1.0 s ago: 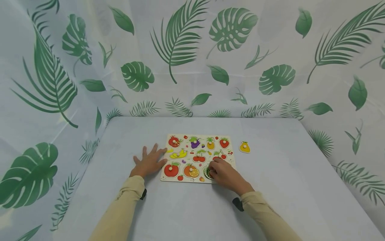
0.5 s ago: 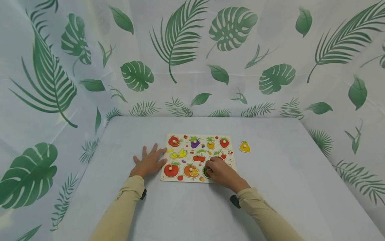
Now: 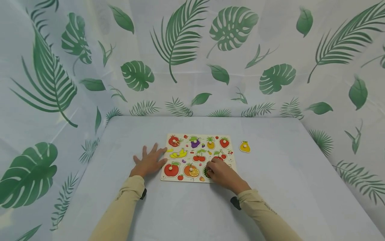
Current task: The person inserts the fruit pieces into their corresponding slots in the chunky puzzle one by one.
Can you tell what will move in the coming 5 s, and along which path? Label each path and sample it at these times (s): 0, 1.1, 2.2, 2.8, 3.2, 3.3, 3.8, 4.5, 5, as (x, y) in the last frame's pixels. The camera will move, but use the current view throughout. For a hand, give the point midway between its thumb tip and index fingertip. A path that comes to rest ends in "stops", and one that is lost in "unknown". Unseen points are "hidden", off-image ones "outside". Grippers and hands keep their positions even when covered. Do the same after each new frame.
yellow pear puzzle piece: (245, 147) (245, 147) (244, 147) (243, 147) (241, 148) (240, 148) (236, 152) (228, 167) (228, 173)
right hand: (214, 172) (231, 157) (250, 146) (251, 146) (248, 147) (248, 147) (243, 151) (234, 166) (234, 172)

